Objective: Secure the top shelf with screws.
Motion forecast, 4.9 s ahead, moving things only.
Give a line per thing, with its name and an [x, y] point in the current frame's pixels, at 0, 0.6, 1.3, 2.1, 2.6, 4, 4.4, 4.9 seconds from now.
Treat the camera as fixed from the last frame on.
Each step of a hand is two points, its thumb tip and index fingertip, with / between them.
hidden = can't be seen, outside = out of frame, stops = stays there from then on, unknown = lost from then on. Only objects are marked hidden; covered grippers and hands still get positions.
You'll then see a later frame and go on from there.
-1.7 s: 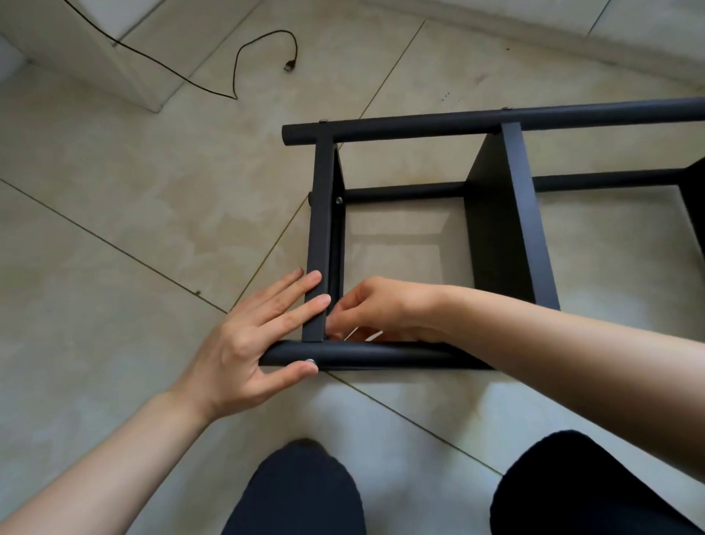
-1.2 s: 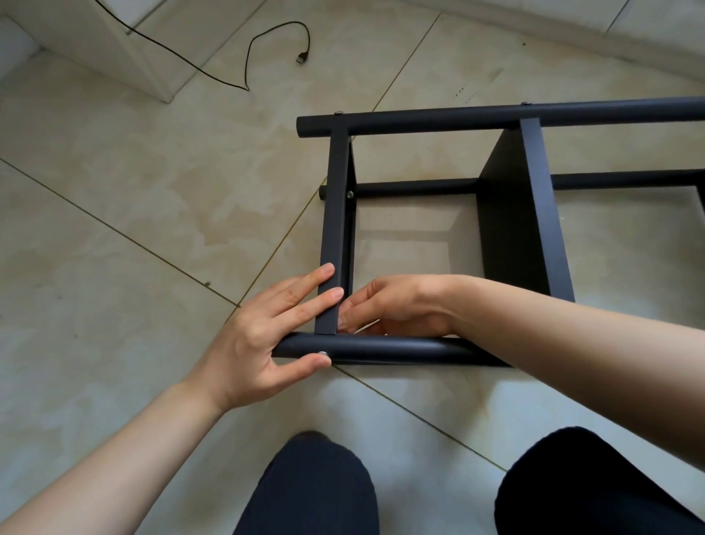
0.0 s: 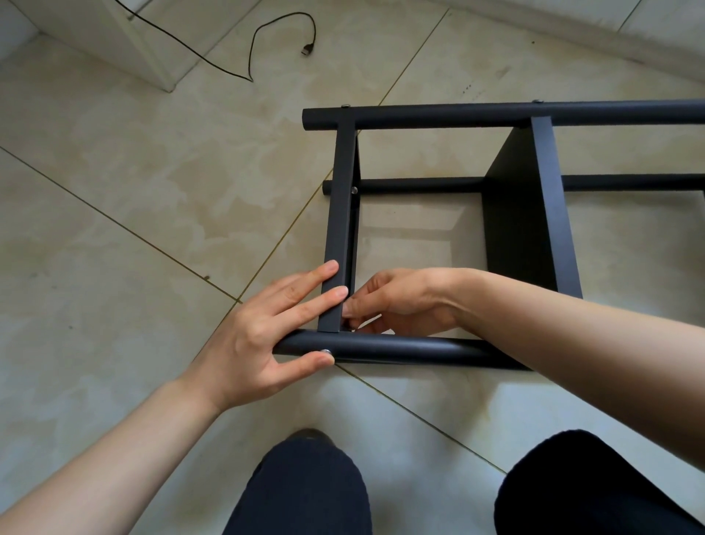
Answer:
right hand: [337, 318]/[343, 327] [329, 329]/[338, 345] [337, 331]/[339, 341] [333, 332]/[331, 340] [336, 332]/[338, 338] [330, 336]/[329, 342] [330, 336]/[332, 341] [336, 332]/[339, 340]

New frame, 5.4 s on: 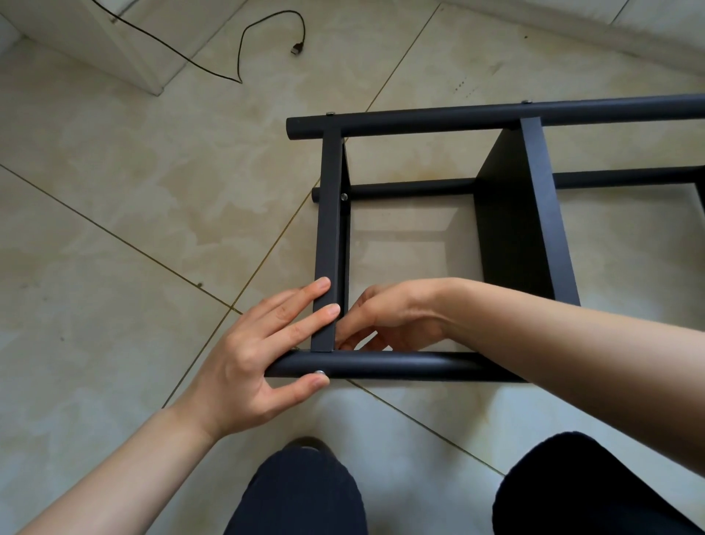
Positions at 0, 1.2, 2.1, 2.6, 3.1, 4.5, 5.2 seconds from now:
black three-tier shelf rack: [529, 228] [530, 228] [533, 235] [552, 249] [607, 236] hidden hidden
left hand: [330, 365]/[329, 298] [331, 364]/[330, 297] [343, 382]/[295, 293] [344, 359]/[334, 314] [327, 344]/[328, 294] unknown
right hand: [331, 344]/[333, 352] [332, 341]/[336, 346] [366, 347]/[350, 349] [417, 357]/[401, 351] [435, 339]/[421, 330] unknown

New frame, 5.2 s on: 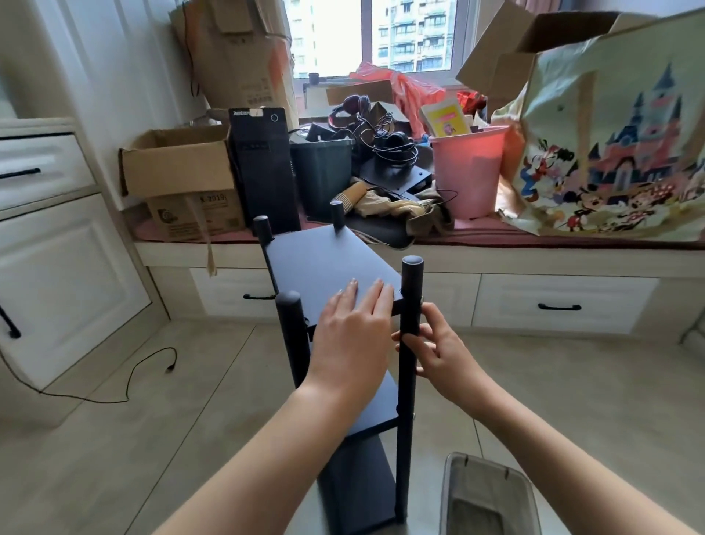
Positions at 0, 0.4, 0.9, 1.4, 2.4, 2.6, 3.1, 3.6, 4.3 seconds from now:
black three-tier shelf rack: [363, 406] [374, 401] [359, 375] [360, 381] [371, 387] [366, 387] [362, 387] [357, 385] [347, 383]
left hand: [366, 355]/[377, 304] [382, 339]/[401, 293] [356, 275]/[332, 235] [372, 325]/[367, 306] [385, 290]/[372, 296] [368, 303]/[365, 318] [396, 294]/[404, 305] [397, 300]/[403, 310] [423, 310]/[427, 304]
right hand: [404, 333]/[399, 311] [421, 332]/[417, 312] [428, 323]/[421, 309] [438, 303]/[437, 312] [443, 340]/[427, 323] [425, 345]/[410, 335] [420, 333]/[413, 326] [415, 336]/[418, 336] [438, 332]/[443, 344]

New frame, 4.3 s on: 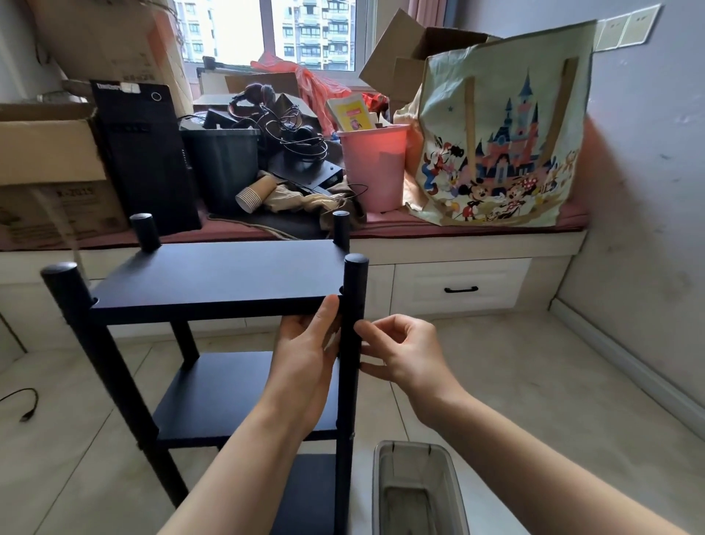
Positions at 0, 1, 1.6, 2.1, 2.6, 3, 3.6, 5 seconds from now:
black three-tier shelf rack: [253, 395] [246, 406] [252, 398] [268, 387] [265, 389] [252, 393] [238, 409] [247, 398]
silver screw: hidden outside outside hidden hidden hidden [399, 412] [379, 312]
left hand: [335, 300]/[339, 294] [363, 324]/[343, 291] [362, 324]/[345, 290] [364, 322]/[353, 291] [370, 322]/[354, 292] [365, 324]/[356, 297] [337, 297]/[354, 296] [349, 292]/[359, 296]
right hand: [353, 323]/[359, 335] [389, 390]/[385, 376] outside outside outside/[422, 531] [429, 519]/[420, 514] [408, 413]/[410, 421] [372, 316]/[374, 325]

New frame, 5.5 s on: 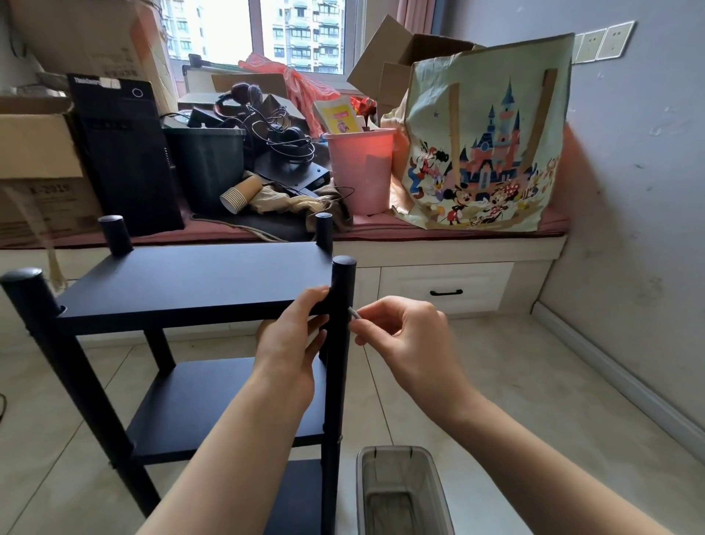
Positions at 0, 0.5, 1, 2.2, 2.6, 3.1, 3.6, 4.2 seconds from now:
black three-tier shelf rack: [220, 406] [221, 409] [220, 410] [221, 408] [223, 407] [225, 408] [230, 410] [236, 406]
left hand: [325, 290]/[335, 292] [326, 298]/[338, 299] [327, 308]/[336, 301] [322, 307]/[336, 301] [321, 306]/[336, 303] [323, 306]/[333, 297] [321, 295]/[299, 278] [351, 295]/[333, 284]
right hand: [347, 320]/[351, 322] [346, 309]/[355, 313] [346, 310]/[357, 316] [360, 307]/[354, 310] [352, 309]/[354, 312] [349, 310]/[353, 292] [348, 311]/[348, 283] [351, 309]/[348, 319]

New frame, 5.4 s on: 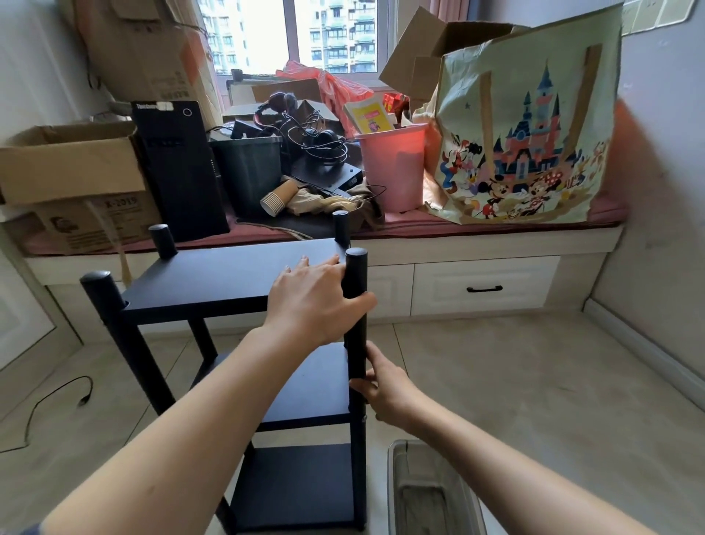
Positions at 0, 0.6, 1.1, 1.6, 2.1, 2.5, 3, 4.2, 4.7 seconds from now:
black three-tier shelf rack: [286, 386] [162, 400] [142, 432] [207, 459] [216, 461] [218, 460] [233, 452] [280, 425] [281, 426]
silver screw: hidden hidden hidden [46, 526] outside outside outside [163, 523] [166, 521]
left hand: [367, 288]/[355, 291] [168, 236]/[162, 260] outside outside/[43, 496] outside/[53, 520] outside/[65, 525] outside/[74, 525] [167, 528]/[157, 491] [165, 526]/[160, 495]
right hand: [352, 378]/[347, 345] [236, 332]/[225, 293] [147, 390]/[123, 362] [199, 469]/[169, 448] [222, 492]/[182, 468] [208, 489]/[187, 470] [276, 485]/[272, 478] [440, 525]/[433, 530] [391, 520]/[389, 534]

